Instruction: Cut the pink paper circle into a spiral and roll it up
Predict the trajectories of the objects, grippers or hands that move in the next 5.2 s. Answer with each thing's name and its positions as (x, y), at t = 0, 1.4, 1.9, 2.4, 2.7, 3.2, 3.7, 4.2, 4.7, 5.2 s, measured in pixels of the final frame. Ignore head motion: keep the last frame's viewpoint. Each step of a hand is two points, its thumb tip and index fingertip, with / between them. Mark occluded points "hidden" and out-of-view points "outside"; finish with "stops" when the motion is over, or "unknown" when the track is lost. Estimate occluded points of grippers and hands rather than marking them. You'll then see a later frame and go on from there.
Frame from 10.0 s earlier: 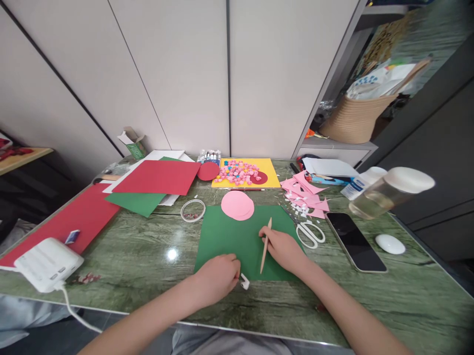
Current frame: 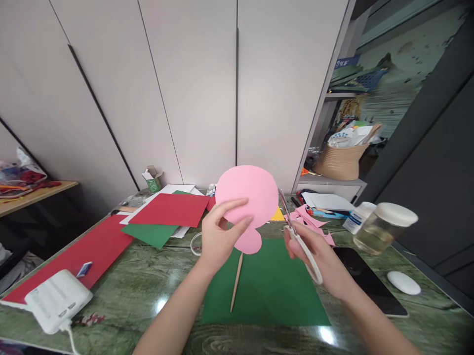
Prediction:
white-handled scissors: (294, 234) (289, 231) (289, 231) (286, 229) stops
left hand: (251, 218)/(245, 203) (249, 217)/(244, 199) (252, 220)/(250, 201) (247, 219)/(249, 205) (247, 217)/(247, 201) (250, 221)/(252, 204) (246, 218)/(251, 210) (250, 219)/(249, 202) (249, 219)/(251, 206) (247, 217)/(245, 201)
right hand: (286, 237)/(294, 249) (282, 238)/(293, 252) (282, 235)/(290, 247) (280, 235)/(291, 249) (278, 235)/(290, 250) (282, 236)/(286, 247) (280, 235)/(289, 249) (279, 236)/(282, 247) (281, 235)/(287, 250) (278, 236)/(287, 250)

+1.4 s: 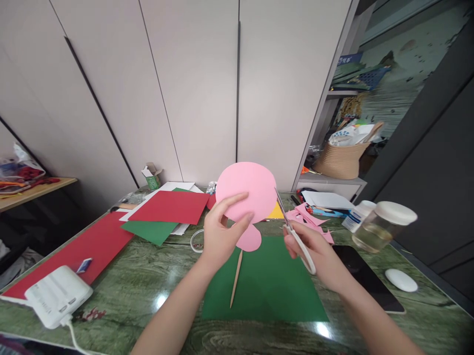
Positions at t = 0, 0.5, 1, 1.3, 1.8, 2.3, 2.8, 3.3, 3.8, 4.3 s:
left hand: (250, 214)/(246, 196) (253, 217)/(251, 198) (249, 216)/(251, 202) (249, 214)/(248, 199) (252, 218)/(253, 201) (248, 215)/(253, 207) (252, 216)/(250, 199) (250, 216)/(252, 203) (249, 214)/(246, 198) (250, 217)/(252, 202)
right hand: (283, 235)/(294, 249) (283, 233)/(291, 244) (281, 232)/(292, 246) (279, 232)/(291, 247) (283, 233)/(287, 245) (281, 232)/(290, 247) (281, 233)/(283, 244) stops

